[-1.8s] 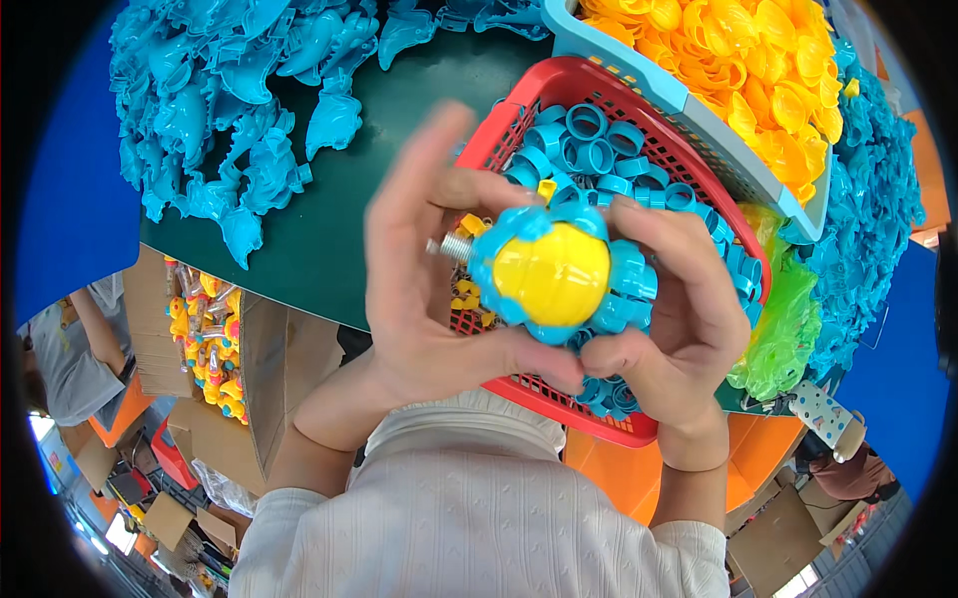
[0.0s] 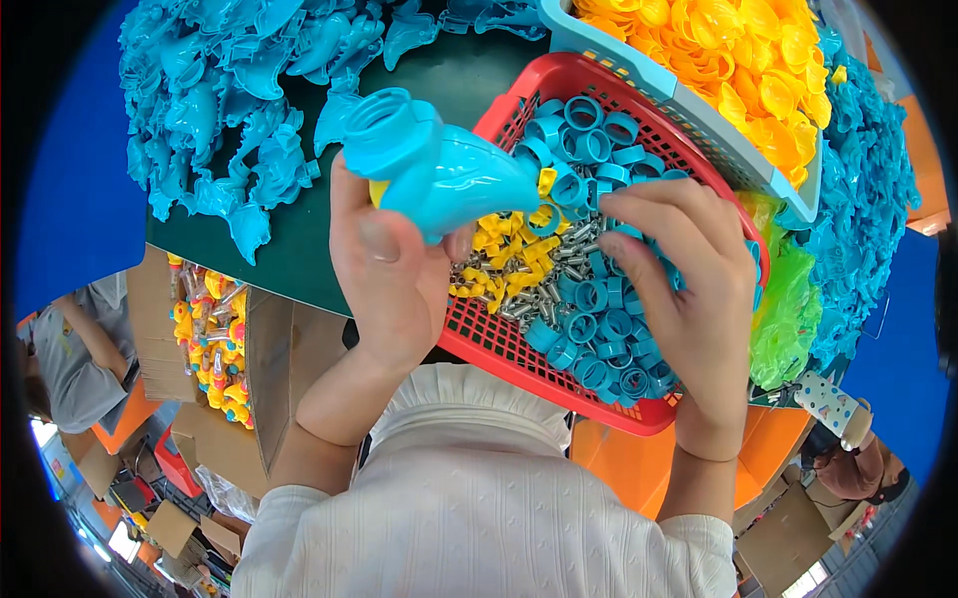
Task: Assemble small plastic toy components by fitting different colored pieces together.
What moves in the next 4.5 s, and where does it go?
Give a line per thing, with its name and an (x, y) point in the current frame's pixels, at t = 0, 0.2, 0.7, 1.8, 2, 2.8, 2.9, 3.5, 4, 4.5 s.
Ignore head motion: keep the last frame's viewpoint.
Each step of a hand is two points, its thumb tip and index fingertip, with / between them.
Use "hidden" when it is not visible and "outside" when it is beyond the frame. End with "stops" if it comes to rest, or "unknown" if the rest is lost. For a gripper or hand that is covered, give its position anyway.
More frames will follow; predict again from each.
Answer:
blue and yellow dinosaur toy: (434, 172) (476, 180) (548, 262) (570, 241) (587, 240) (740, 463) hidden hidden hidden hidden
blue plastic ring: hidden hidden (647, 256) (631, 233) (655, 246) hidden hidden hidden hidden hidden
blue dinosaur shell half: (335, 120) (335, 120) (335, 120) (335, 120) (335, 120) (335, 120) (335, 120) (349, 121) (615, 186) (441, 170)
left hand: (346, 233)/(398, 124) (491, 254)/(441, 120) (587, 331)/(565, 196) (596, 303)/(578, 160) (588, 300)/(569, 140) (426, 256)/(390, 207) (464, 322)/(449, 306) (357, 164)/(355, 140) (563, 300)/(492, 85) (345, 152)/(477, 92)
right hand: (615, 253)/(618, 219) (570, 253)/(563, 237) (634, 284)/(660, 228) (605, 281)/(631, 200) (614, 289)/(644, 195) (747, 468)/(743, 468) (766, 456)/(769, 460) (843, 276)/(847, 239) (622, 299)/(646, 197) (575, 252)/(578, 232)

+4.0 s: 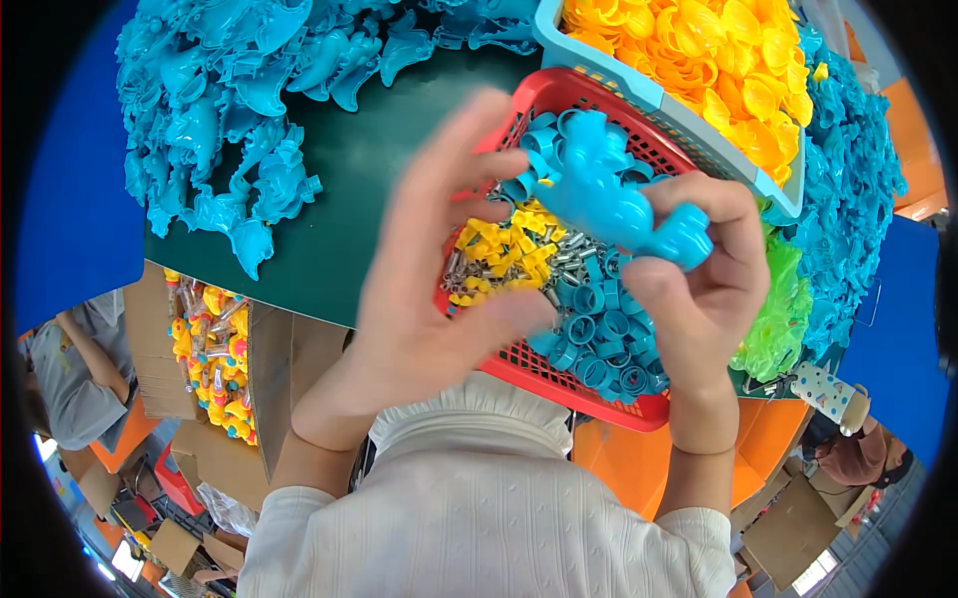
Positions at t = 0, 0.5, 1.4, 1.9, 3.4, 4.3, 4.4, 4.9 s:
blue dinosaur shell half: (614, 194) (447, 183) (529, 232) (535, 241) (466, 202) (534, 237) (538, 255) (540, 270)
small metal spring pin: hidden hidden (633, 227) (597, 233) (529, 147) (587, 183) (583, 189) (577, 195)
small yellow spine piece: hidden hidden hidden hidden hidden (634, 224) (598, 227) (577, 235)
left hand: (568, 300)/(497, 103) (363, 167)/(476, 107) (562, 292)/(534, 163) (559, 310)/(534, 182) (473, 232)/(447, 138) (565, 306)/(521, 193) (566, 325)/(518, 210) (562, 331)/(509, 238)
right hand: (622, 295)/(639, 202) (573, 257)/(575, 237) (627, 242)/(643, 220) (604, 260)/(613, 234) (566, 211)/(565, 190) (613, 256)/(641, 220) (594, 261)/(620, 216) (575, 261)/(592, 222)

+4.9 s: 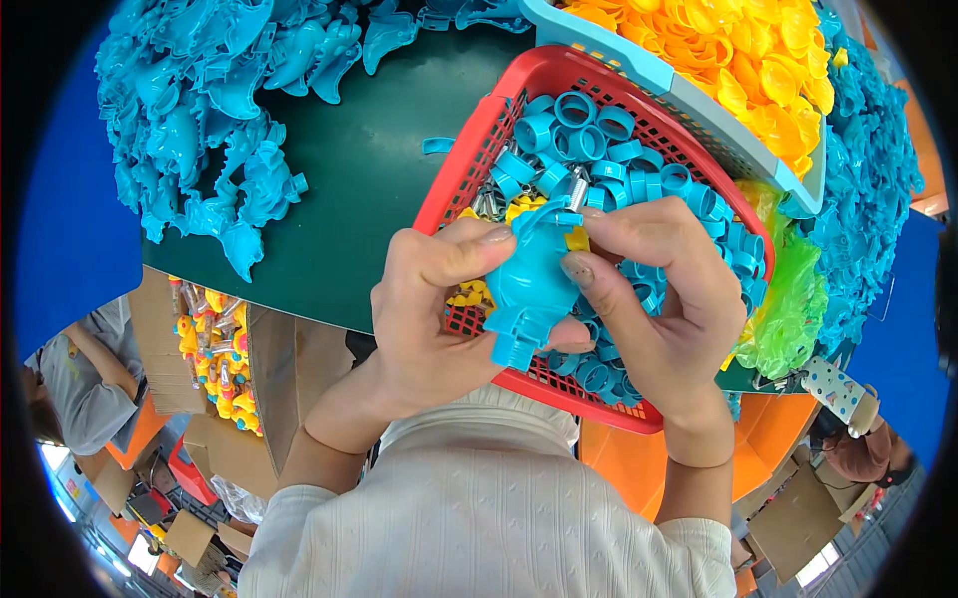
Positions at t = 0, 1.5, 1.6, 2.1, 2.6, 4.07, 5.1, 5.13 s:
blue dinosaur shell half: (531, 281) (453, 187) (457, 184) (468, 188) (484, 205) (537, 283) (539, 297) (540, 297)
small metal spring pin: (576, 193) (544, 135) (548, 135) (553, 139) (574, 164) hidden hidden hidden
small yellow spine piece: (576, 238) (520, 203) (524, 204) (531, 207) (548, 226) (585, 310) (575, 328) (575, 329)
yellow curved belly piece: hidden hidden hidden hidden hidden (565, 234) (550, 255) (552, 254)
left hand: (560, 339)/(496, 246) (400, 202)/(442, 120) (408, 199)/(442, 120) (419, 206)/(437, 123) (452, 225)/(462, 135) (545, 312)/(525, 212) (542, 310)/(504, 226) (541, 311)/(505, 227)
right hand: (574, 266)/(592, 225) (564, 244)/(554, 220) (563, 246)/(553, 221) (722, 27)/(723, 5) (774, 28)/outside (606, 239)/(627, 221) (604, 265)/(596, 238) (605, 267)/(598, 238)

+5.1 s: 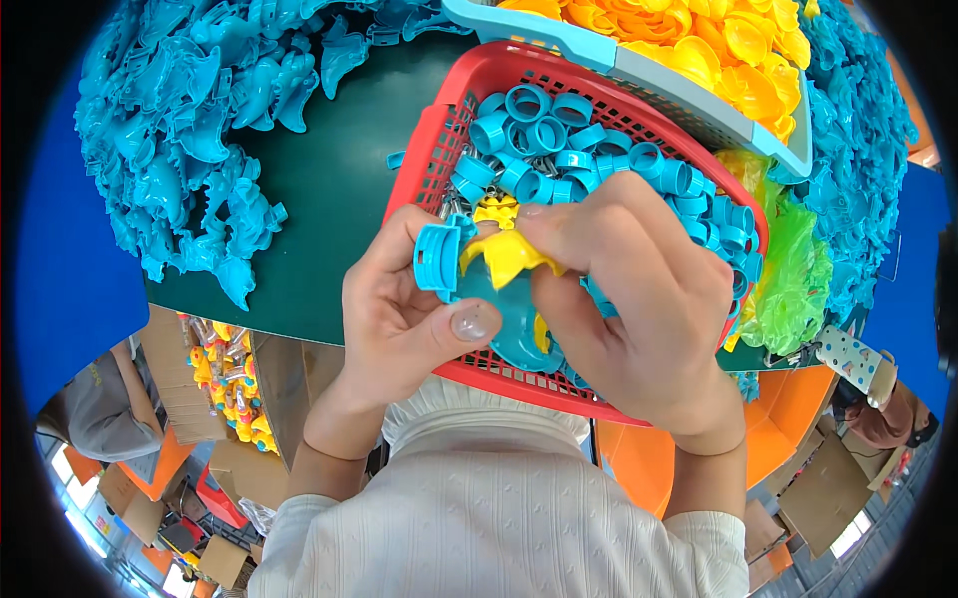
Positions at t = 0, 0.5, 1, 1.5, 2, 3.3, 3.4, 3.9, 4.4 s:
blue dinosaur shell half: (501, 302) (515, 299) (504, 286) (502, 255) (514, 284) (518, 293) (520, 294) (522, 296) (506, 270)
small yellow spine piece: (540, 332) (558, 325) (548, 312) (548, 215) (566, 271) (566, 316) (569, 317) (566, 312) (557, 300)
yellow curved belly piece: (509, 257) (517, 237) (504, 235) (479, 233) (509, 233) (521, 246) (523, 247) (510, 243) (503, 216)
left hand: (500, 318)/(462, 235) (502, 307)/(466, 230) (485, 293)/(460, 213) (517, 323)/(445, 196) (525, 322)/(487, 217) (520, 323)/(498, 233) (523, 324)/(501, 233) (506, 307)/(498, 233) (475, 278)/(482, 206)
right hand: (571, 263)/(551, 236) (579, 244)/(563, 218) (544, 273)/(528, 222) (541, 269)/(555, 202) (580, 229)/(570, 197) (577, 249)/(564, 229) (580, 248)/(570, 232) (573, 254)/(565, 238) (551, 252)/(546, 201)

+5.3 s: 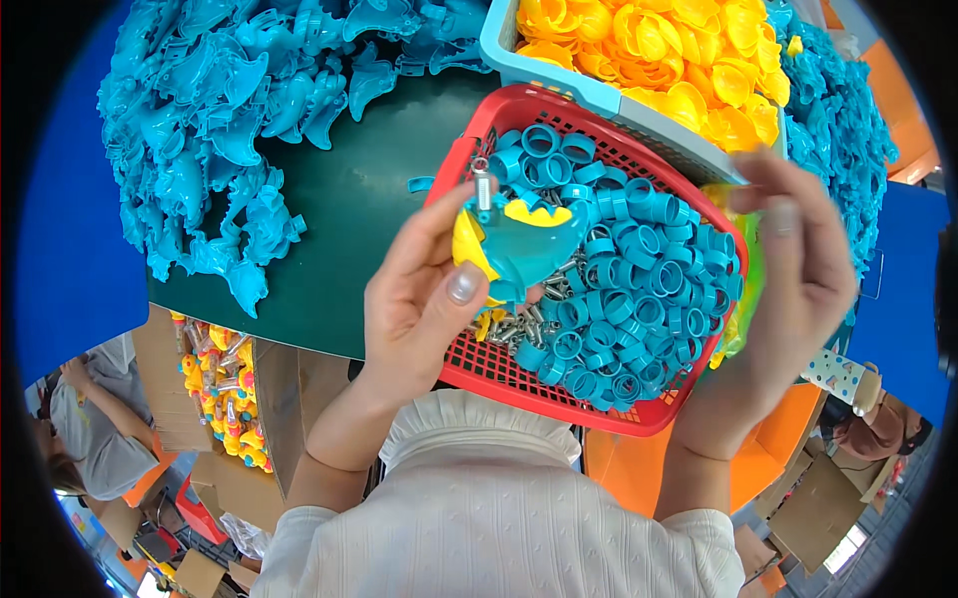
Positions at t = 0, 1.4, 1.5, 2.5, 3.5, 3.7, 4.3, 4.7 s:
blue dinosaur shell half: (527, 248) (522, 276) (515, 274) (478, 255) (503, 251) (506, 254) (509, 260) (510, 265)
small metal spring pin: (484, 187) (463, 246) (454, 246) (479, 269) (546, 263) (550, 260) (552, 260) (553, 269)
small yellow spine piece: (537, 214) (523, 247) (515, 245) (501, 226) (527, 222) (531, 223) (536, 230) (538, 235)
yellow curved belly piece: (469, 247) (477, 299) (471, 298) (487, 300) (503, 303) (506, 301) (511, 308) (512, 314)
matching blue dinosaur shell half: hidden (687, 229) (661, 224) (538, 251) (554, 247) (555, 248) (558, 263) (559, 270)
left hand: (488, 277)/(488, 182) (519, 339)/(502, 234) (516, 336)/(496, 231) (529, 327)/(458, 229) (538, 338)/(502, 236) (539, 332)/(505, 234) (535, 344)/(509, 243) (536, 342)/(512, 247)
right hand: (770, 199)/(758, 154) (760, 234)/(766, 163) (721, 234)/(721, 154) (548, 318)/(553, 178) (545, 320)/(540, 186) (556, 326)/(550, 182) unknown

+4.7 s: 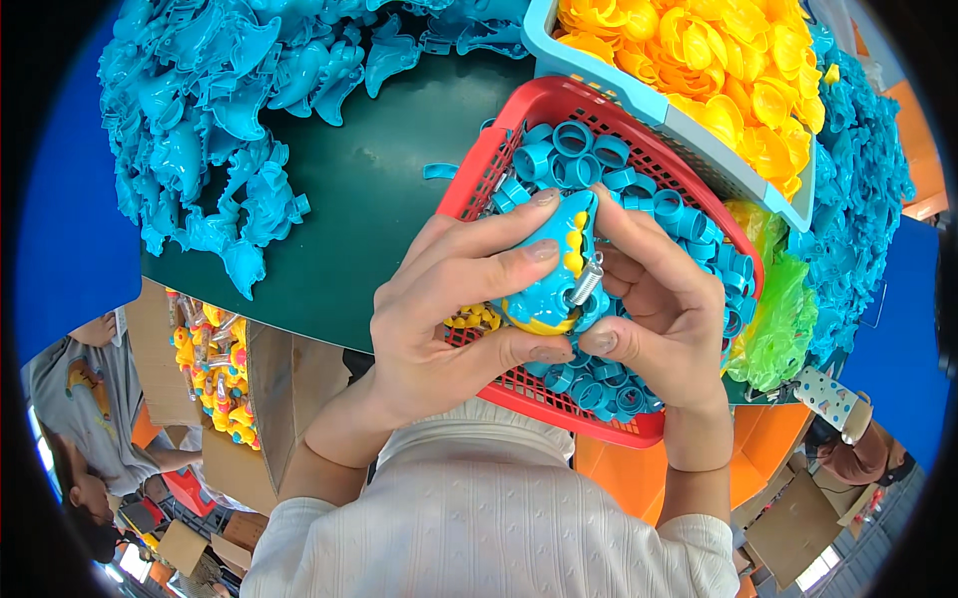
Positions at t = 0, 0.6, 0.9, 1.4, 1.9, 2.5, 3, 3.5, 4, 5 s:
blue dinosaur shell half: (542, 272) (546, 286) (548, 286) (555, 287) (555, 282) (552, 325) (546, 335) (540, 334) (531, 233) (557, 279)
small metal spring pin: (587, 283) (586, 312) (580, 313) (585, 313) (560, 286) (582, 333) (581, 335) (572, 324) (505, 214) (550, 291)
small yellow spine piece: (575, 244) (580, 265) (580, 266) (588, 265) (592, 264) hidden hidden hidden (552, 206) (583, 246)
yellow curved belly piece: (539, 326) (543, 349) (539, 348) (541, 345) (525, 322) (537, 352) (524, 361) (521, 362) (503, 272) (534, 318)
matching blue dinosaur shell half: (594, 284) (598, 291) (597, 295) (602, 297) (582, 309) (565, 365) (557, 373) (556, 367) (561, 257) (591, 287)
left hand: (558, 355)/(548, 255) (559, 376)/(560, 279) (555, 379)/(560, 273) (556, 368)/(555, 271) (595, 382)/(565, 226) (561, 385)/(575, 286) (548, 391)/(568, 308) (553, 387)/(561, 303) (555, 298)/(518, 179) (563, 351)/(570, 229)
right hand: (578, 350)/(597, 197) (572, 396)/(601, 218) (572, 379)/(607, 216) (573, 376)/(616, 210) (591, 330)/(629, 218) (585, 351)/(601, 316) (578, 370)/(590, 326) (574, 347)/(573, 307) (550, 337)/(601, 191) (567, 374)/(627, 201)

